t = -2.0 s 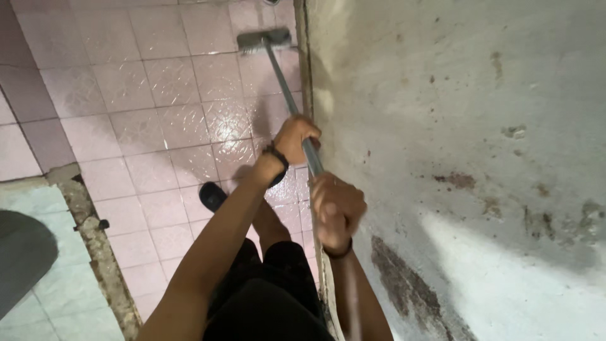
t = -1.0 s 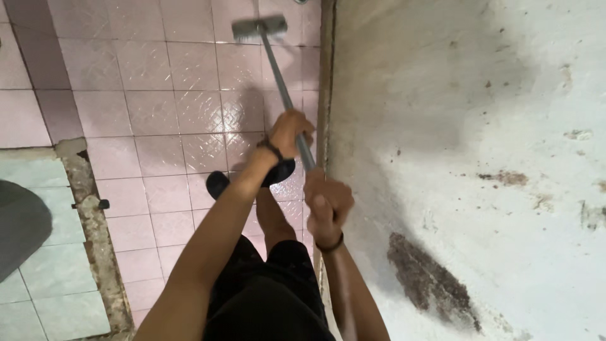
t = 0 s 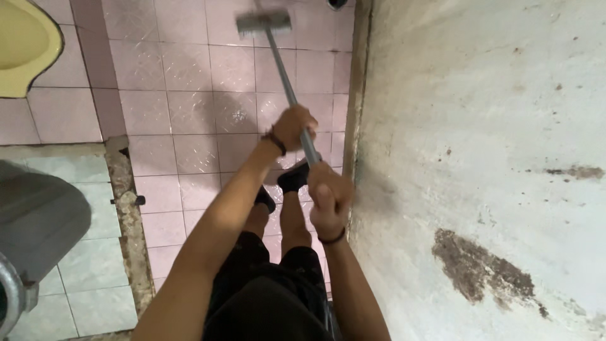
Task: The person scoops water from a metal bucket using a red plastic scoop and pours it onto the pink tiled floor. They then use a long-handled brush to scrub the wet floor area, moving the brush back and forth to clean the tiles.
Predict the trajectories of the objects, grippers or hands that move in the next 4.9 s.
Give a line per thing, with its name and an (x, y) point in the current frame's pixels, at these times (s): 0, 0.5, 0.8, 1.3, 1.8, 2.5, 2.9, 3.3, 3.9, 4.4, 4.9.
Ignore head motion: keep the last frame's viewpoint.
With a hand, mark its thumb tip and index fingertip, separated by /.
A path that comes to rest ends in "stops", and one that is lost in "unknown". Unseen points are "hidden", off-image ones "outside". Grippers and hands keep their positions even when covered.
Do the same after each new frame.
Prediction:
long-handled grey scrub brush: (288, 88) (265, 93) (242, 92) (196, 104) (161, 104) (123, 79) (114, 120) (61, 153) (107, 225) (184, 246) outside
left hand: (315, 130)/(303, 138) (298, 135)/(288, 142) (286, 139)/(276, 142) (255, 138)/(245, 147) (232, 136)/(222, 144) (215, 105)/(205, 113) (213, 127)/(205, 136) (172, 145)/(159, 154) (197, 235)/(191, 235) (219, 260)/(211, 256) outside
right hand: (322, 184)/(322, 200) (287, 194)/(289, 211) (286, 192)/(288, 211) (235, 206)/(251, 222) (199, 208)/(225, 221) (161, 151)/(198, 168) (139, 175)/(194, 184) (18, 266)/(81, 249) outside outside outside

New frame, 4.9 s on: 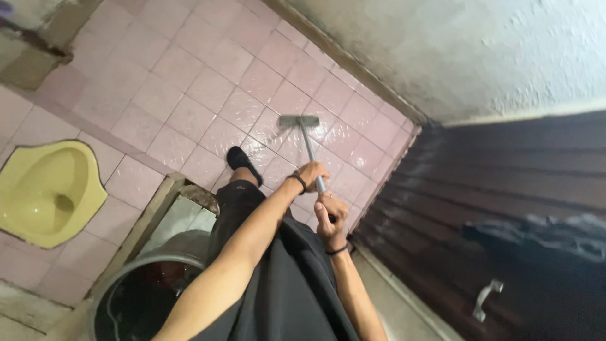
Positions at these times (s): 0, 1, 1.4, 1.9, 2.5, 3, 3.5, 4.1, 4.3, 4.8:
long-handled grey scrub brush: (311, 154) (292, 117) (282, 111) (281, 105) (286, 93) (290, 87) (291, 78) (294, 77) (304, 63) (294, 79)
left hand: (324, 181)/(319, 180) (299, 150)/(295, 151) (287, 158)/(284, 156) (285, 151)/(281, 149) (291, 142)/(287, 140) (289, 137)/(284, 137) (299, 133)/(285, 130) (300, 131)/(287, 131) (304, 114)/(297, 117) (293, 131)/(282, 128)
right hand: (318, 202)/(324, 212) (296, 153)/(295, 171) (282, 150)/(277, 170) (283, 139)/(275, 160) (290, 127)/(282, 148) (285, 123)/(279, 143) (292, 110)/(282, 131) (294, 105)/(285, 125) (290, 100)/(284, 117) (287, 111)/(280, 130)

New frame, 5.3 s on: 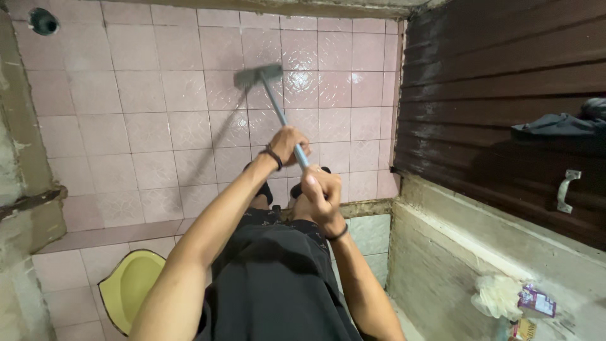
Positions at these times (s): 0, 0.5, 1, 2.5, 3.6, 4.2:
long-handled grey scrub brush: (283, 119) (274, 97) (273, 99) (242, 94) (235, 130) (239, 136)
left hand: (307, 146)/(297, 153) (295, 131)/(289, 136) (296, 131)/(291, 138) (272, 130)/(267, 134) (274, 151)/(267, 157) (283, 150)/(275, 156)
right hand: (309, 177)/(315, 195) (295, 164)/(301, 180) (297, 166)/(306, 180) (268, 165)/(277, 179) (265, 190)/(274, 200) (268, 190)/(278, 200)

